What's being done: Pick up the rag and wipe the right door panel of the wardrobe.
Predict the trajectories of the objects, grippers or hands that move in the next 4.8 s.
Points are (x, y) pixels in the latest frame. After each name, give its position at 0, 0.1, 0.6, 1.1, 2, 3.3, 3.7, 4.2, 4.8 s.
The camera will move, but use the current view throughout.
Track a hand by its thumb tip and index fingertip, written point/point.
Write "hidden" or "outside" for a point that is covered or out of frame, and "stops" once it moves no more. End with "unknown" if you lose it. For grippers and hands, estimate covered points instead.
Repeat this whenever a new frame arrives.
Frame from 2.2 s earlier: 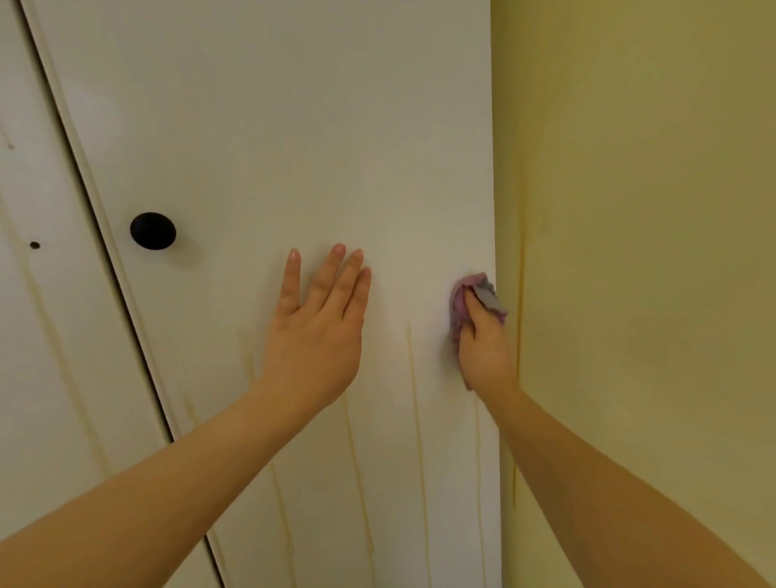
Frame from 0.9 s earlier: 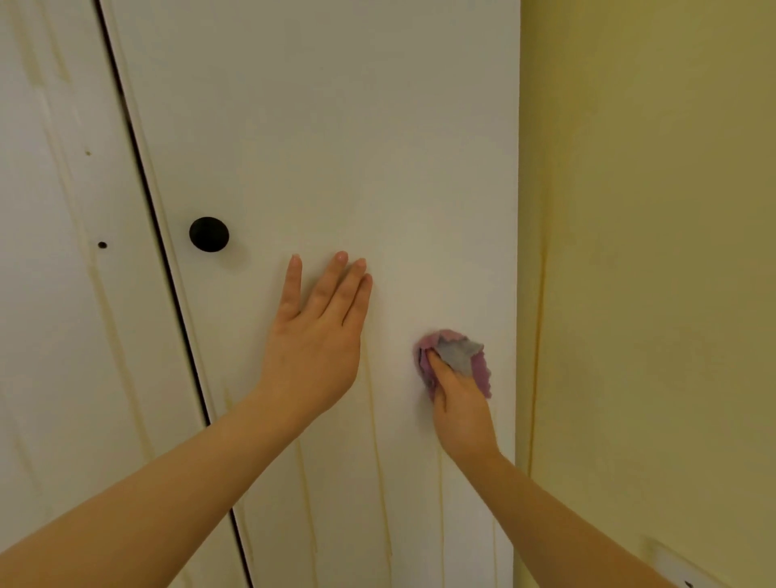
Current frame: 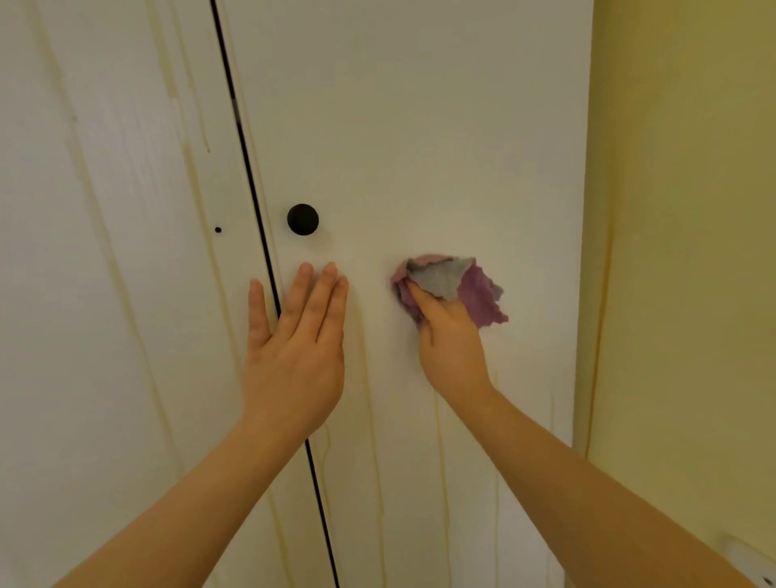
purple and gray rag: (447, 290) (440, 312) (391, 370) (352, 317) (365, 474) (365, 376) (430, 392) (395, 401) (438, 409)
left hand: (321, 320)/(326, 270) (318, 327)/(321, 273) (273, 359)/(273, 302) (264, 374)/(274, 315) (240, 431)/(261, 369) (254, 442)/(279, 383) (298, 432)/(323, 375) (323, 416)/(345, 363) (360, 399)/(377, 348)
right hand: (431, 315)/(413, 282) (421, 337)/(403, 303) (375, 395)/(351, 363) (328, 338)/(310, 311) (360, 481)/(337, 470) (350, 410)/(316, 376) (438, 449)/(410, 376) (393, 392)/(382, 351) (435, 395)/(450, 358)

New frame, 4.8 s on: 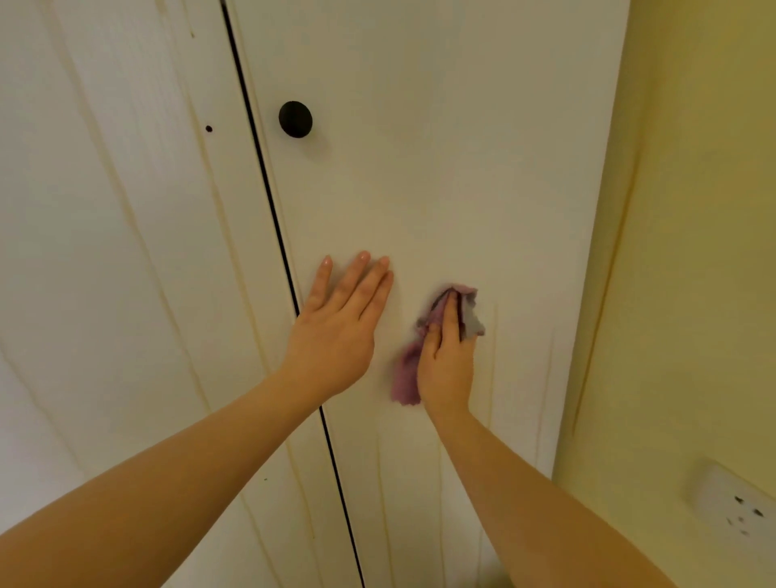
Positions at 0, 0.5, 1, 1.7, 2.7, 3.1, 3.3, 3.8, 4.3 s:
purple and gray rag: (436, 330) (447, 377) (450, 345) (488, 371) (534, 373) (539, 388) (548, 327) (532, 390) (511, 368)
left hand: (360, 314)/(377, 265) (367, 320)/(384, 272) (369, 319)/(385, 272) (396, 326)/(411, 279) (465, 317)/(483, 274) (466, 320)/(486, 275) (467, 321)/(486, 273) (465, 319)/(485, 275) (426, 341)/(447, 300)
right hand: (434, 316)/(452, 282) (439, 362)/(467, 333) (438, 332)/(462, 302) (491, 352)/(514, 336) (544, 360)/(544, 351) (541, 373)/(540, 361) (535, 334)/(553, 314) (537, 372)/(535, 355) (500, 381)/(506, 355)

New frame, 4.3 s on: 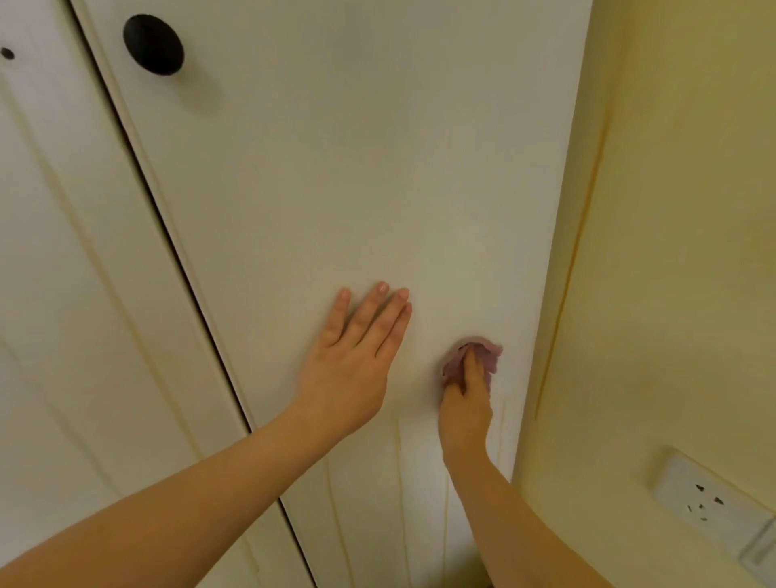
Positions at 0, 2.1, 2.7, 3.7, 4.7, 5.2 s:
purple and gray rag: (470, 364) (306, 490) (373, 461) (377, 479) (437, 466) (503, 417)
left hand: (373, 345)/(396, 295) (256, 463)/(276, 411) (247, 459)/(281, 408) (292, 479)/(331, 433) (386, 476)/(408, 435) (427, 445)/(444, 408)
right hand: (460, 379)/(466, 350) (272, 502)/(300, 458) (353, 480)/(381, 436) (370, 487)/(396, 444) (434, 467)/(455, 428) (494, 412)/(494, 409)

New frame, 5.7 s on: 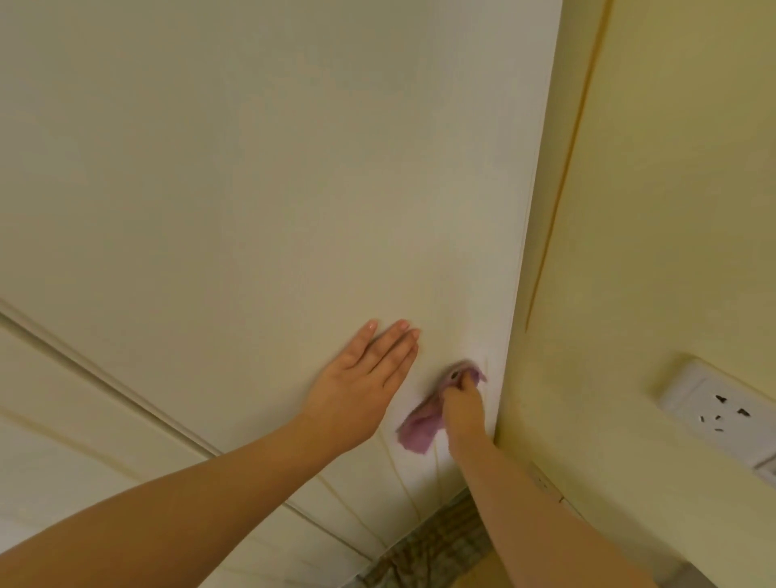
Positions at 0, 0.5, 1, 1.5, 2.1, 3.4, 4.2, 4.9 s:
purple and gray rag: (439, 404) (445, 383) (446, 368) (452, 361) (470, 362) (349, 393) (321, 508) (312, 452)
left hand: (390, 372)/(408, 332) (357, 405)/(390, 361) (382, 399)/(409, 356) (388, 401)/(400, 367) (390, 403)/(390, 359) (271, 471)/(244, 442) (288, 543)/(296, 530) (332, 462)/(322, 428)
right hand: (456, 386)/(469, 374) (432, 372)/(441, 348) (427, 365)/(453, 334) (435, 366)/(454, 332) (437, 359)/(461, 326) (321, 407)/(296, 380) (325, 484)/(293, 484) (419, 444)/(421, 439)

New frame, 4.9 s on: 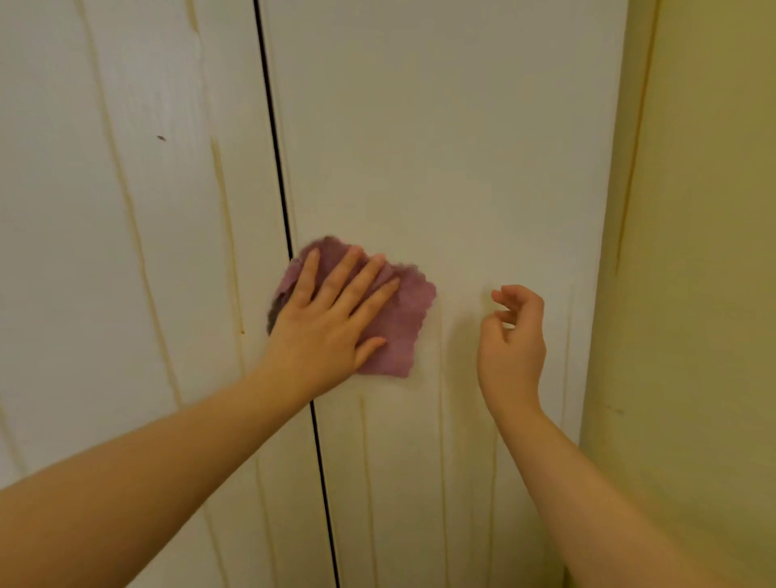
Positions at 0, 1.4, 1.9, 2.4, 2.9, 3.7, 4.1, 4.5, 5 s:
purple and gray rag: (358, 306) (383, 359) (414, 279) (423, 394) (421, 287) (437, 371) (477, 298) (492, 269) (502, 315)
left hand: (377, 330)/(378, 272) (393, 368)/(399, 323) (426, 301)/(424, 256) (418, 409)/(436, 374) (427, 316)/(432, 274) (434, 391)/(445, 362) (482, 328)/(479, 290) (505, 300)/(508, 256) (494, 346)/(498, 317)
right hand: (494, 317)/(501, 289) (525, 372)/(530, 344) (531, 370)/(536, 343) (536, 372)/(542, 345) (542, 370)/(548, 345) (551, 373)/(557, 351) (580, 376)/(591, 357) (603, 382)/(614, 367) (600, 383)/(608, 368)

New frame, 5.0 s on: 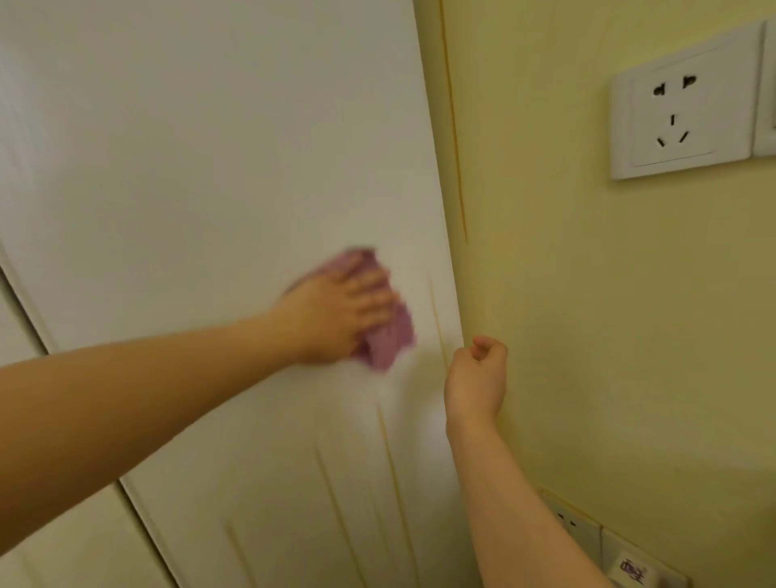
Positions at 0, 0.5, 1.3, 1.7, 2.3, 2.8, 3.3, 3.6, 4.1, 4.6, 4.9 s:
purple and gray rag: (361, 307) (375, 221) (416, 285) (433, 321) (429, 395) (430, 364) (392, 351) (346, 317) (324, 383) (287, 513) (286, 508)
left hand: (356, 342)/(361, 309) (411, 252)/(397, 206) (451, 319)/(449, 268) (436, 346)/(435, 324) (437, 415)/(438, 386) (444, 376)/(455, 346) (401, 379)/(404, 341) (351, 352)/(351, 315) (323, 421)/(329, 379) (281, 543)/(303, 485) (280, 533)/(303, 471)
right hand: (467, 354)/(474, 336) (498, 337)/(496, 324) (505, 350)/(503, 339) (514, 343)/(509, 338) (510, 356)/(505, 348) (509, 360)/(505, 351) (483, 367)/(482, 358) (450, 379)/(451, 366) (423, 410)/(423, 396) (403, 430)/(400, 415) (401, 431)/(397, 415)

